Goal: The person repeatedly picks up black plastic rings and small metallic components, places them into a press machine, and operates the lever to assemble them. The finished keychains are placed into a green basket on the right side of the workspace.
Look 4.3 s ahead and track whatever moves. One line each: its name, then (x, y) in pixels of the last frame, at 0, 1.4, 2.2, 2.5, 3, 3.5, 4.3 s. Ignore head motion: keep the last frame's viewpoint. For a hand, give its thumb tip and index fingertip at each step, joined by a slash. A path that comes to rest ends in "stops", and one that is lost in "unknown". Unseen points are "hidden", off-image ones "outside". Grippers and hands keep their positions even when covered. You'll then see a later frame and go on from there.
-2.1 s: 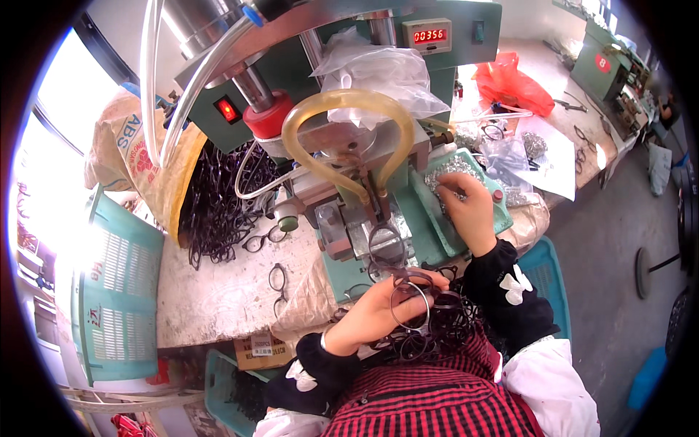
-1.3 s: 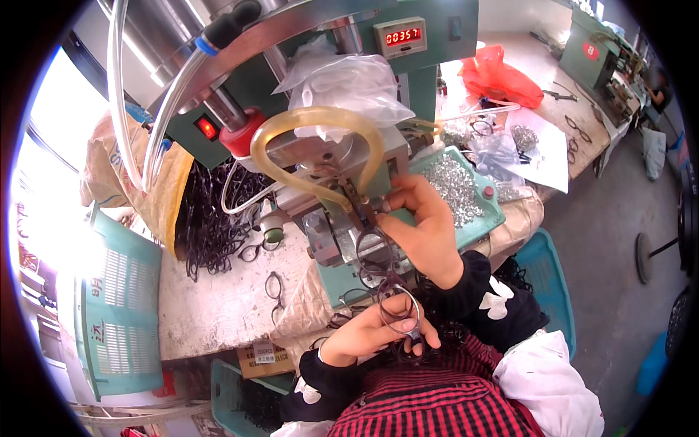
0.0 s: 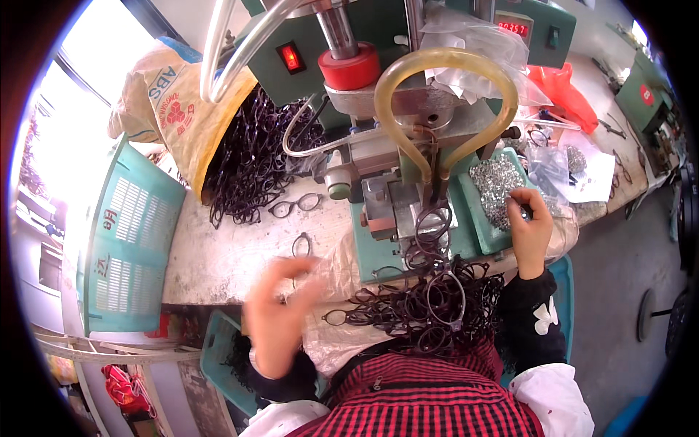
dark eyeglass frame: (300, 257) (289, 197) (439, 272) (438, 268) (438, 268) (438, 268) hidden
dark eyeglass frame: (296, 204) (296, 204) (296, 204) (296, 204) (296, 204) (315, 207) (434, 252)
left hand: (315, 271)/(313, 266) (287, 208)/(296, 187) (429, 294)/(447, 279) (229, 227)/(225, 219) (263, 233)/(259, 230) (313, 229)/(308, 226) (475, 322)/(450, 309)
right hand: (512, 202)/(512, 195) (428, 205)/(444, 159) (478, 183)/(479, 178) (511, 196)/(513, 188) (528, 224)/(529, 216) (438, 202)/(452, 169) (499, 201)/(501, 196)

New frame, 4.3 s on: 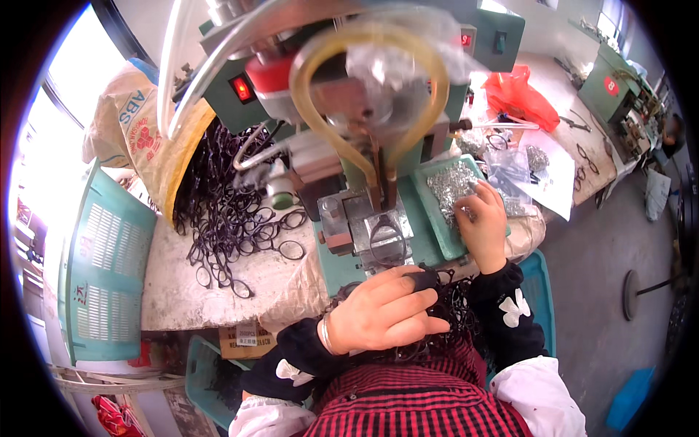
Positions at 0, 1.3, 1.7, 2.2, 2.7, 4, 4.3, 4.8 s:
dark eyeglass frame: (394, 262) (397, 276) (397, 276) hidden hidden hidden hidden hidden
dark eyeglass frame: (277, 247) (269, 245) (272, 246) (398, 278) (397, 276) (397, 276) hidden hidden
dark eyeglass frame: (230, 282) (230, 282) (230, 282) (230, 282) (230, 282) (291, 269) (370, 333) (412, 272)
left hand: (443, 326)/(415, 315) (261, 234)/(259, 232) (262, 246)/(262, 236) (392, 286)/(412, 279) (356, 313)/(361, 304) (262, 244)/(279, 251) (364, 308)/(382, 322) (406, 253)/(416, 271)
right hand: (463, 208)/(464, 203) (440, 223)/(439, 213) (395, 212)/(405, 178) (457, 206)/(458, 195) (462, 190)/(462, 182) (395, 213)/(404, 180) (392, 231)/(396, 189) (461, 204)/(461, 198)

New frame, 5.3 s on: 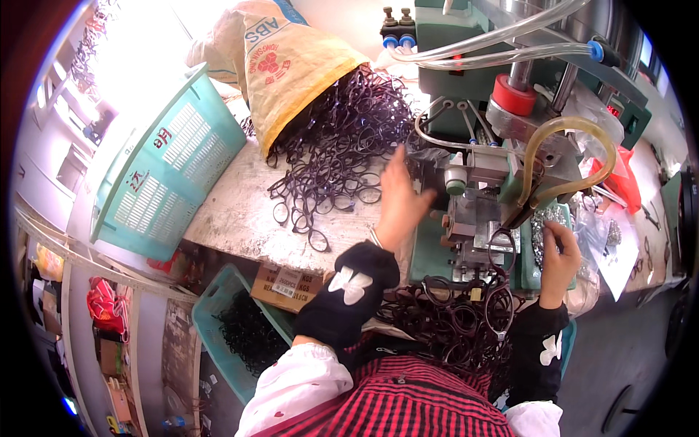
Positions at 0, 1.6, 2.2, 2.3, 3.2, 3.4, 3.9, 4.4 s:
dark eyeglass frame: hidden (346, 211) (346, 211) (346, 212) (342, 221) (362, 208) (489, 290) (502, 286)
left hand: (429, 194)/(400, 154) (488, 289)/(512, 288) (370, 271)/(370, 251) (385, 222)/(369, 190) (349, 205)/(342, 207) (364, 197)/(364, 199) (475, 292)/(503, 291) (482, 304)/(506, 292)
right hand: (549, 233)/(550, 227) (545, 248)/(552, 239) (575, 259)/(574, 249) (564, 240)/(564, 229) (509, 232)/(525, 206) (508, 229)/(526, 201) (532, 238)/(538, 222) (545, 240)/(547, 233)

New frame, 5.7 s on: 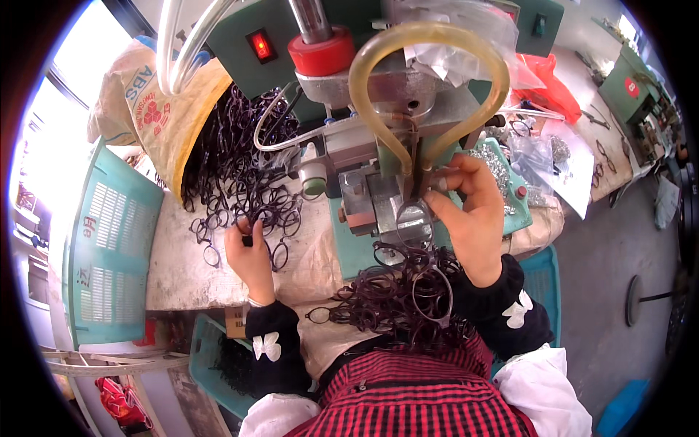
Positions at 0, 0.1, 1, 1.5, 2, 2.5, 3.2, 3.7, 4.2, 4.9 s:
dark eyeglass frame: (251, 222) (245, 219) (424, 268) (421, 268) (421, 268) (421, 268) hidden hidden hidden hidden
dark eyeglass frame: (284, 244) (284, 244) (284, 244) (284, 244) (284, 244) (284, 244) (296, 250) (413, 255) (423, 268) (426, 265)
left hand: (255, 225)/(244, 222) (247, 216)/(241, 215) (416, 281)/(444, 262) (186, 245)/(183, 230) (241, 253)/(242, 244) (244, 233)/(248, 217) (279, 287)/(285, 278) (447, 306)/(423, 321) (457, 308)/(446, 304) (236, 186)/(215, 169)
right hand: (428, 197)/(444, 162) (420, 196)/(432, 157) (470, 185)/(471, 181) (481, 175)/(482, 166) (493, 212)/(493, 204) (416, 194)/(429, 158) (502, 218)/(506, 208) (481, 178)/(481, 175) (469, 181)/(468, 173) (511, 207)/(513, 200)

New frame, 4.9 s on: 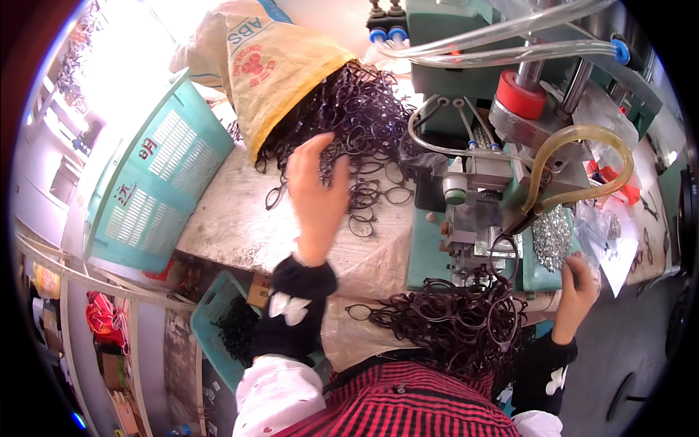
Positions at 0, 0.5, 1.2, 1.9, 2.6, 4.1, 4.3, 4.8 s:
dark eyeglass frame: hidden (317, 169) (330, 158) (482, 288) (516, 291) hidden hidden hidden
dark eyeglass frame: hidden hidden (376, 244) (376, 244) (376, 244) (453, 260) (504, 296) (504, 292)
left hand: (342, 162)/(330, 138) (328, 171)/(329, 168) (332, 151)/(336, 150) (493, 306)/(493, 301) (266, 253)/(262, 244) (468, 249)/(487, 250) (487, 296)/(513, 295) (476, 325)/(499, 310)
right hand: (566, 268)/(570, 262) (518, 225)/(533, 204) (523, 250)/(533, 218) (553, 236)/(557, 235) (566, 260)/(566, 256) (516, 251)/(528, 219) (546, 243)/(555, 235) (548, 229)/(548, 223)

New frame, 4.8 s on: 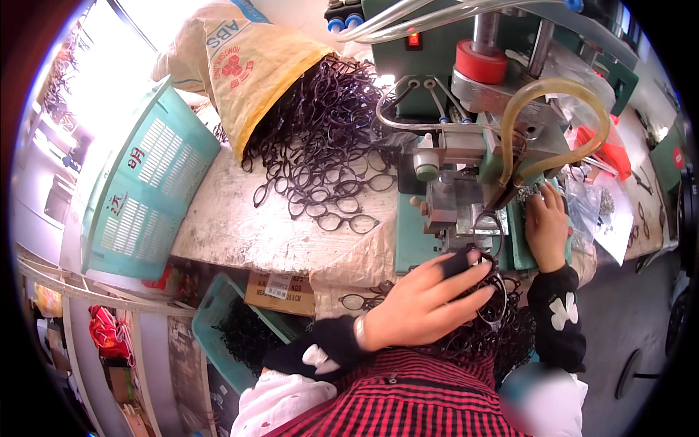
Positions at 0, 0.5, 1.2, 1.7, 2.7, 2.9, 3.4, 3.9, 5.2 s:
dark eyeglass frame: (347, 223) (347, 223) (344, 219) (446, 263) (491, 271) (491, 271) (491, 271) hidden hidden
dark eyeglass frame: hidden hidden hidden hidden (314, 210) (314, 210) (307, 208) (331, 227) (485, 300)
left hand: (466, 307)/(487, 290) (328, 222)/(329, 212) (328, 205)/(338, 205) (454, 259)/(470, 248) (454, 393)/(468, 397) (301, 200)/(305, 190) (304, 214)/(309, 211) (318, 212)/(323, 210) (494, 334)/(514, 299)
right hand: (536, 206)/(536, 199) (547, 196)/(547, 188) (499, 207)/(514, 183) (505, 228)/(511, 194) (534, 205)/(533, 200) (543, 214)/(542, 208) (512, 213)/(517, 199) (491, 212)/(507, 175) (545, 222)/(545, 217)

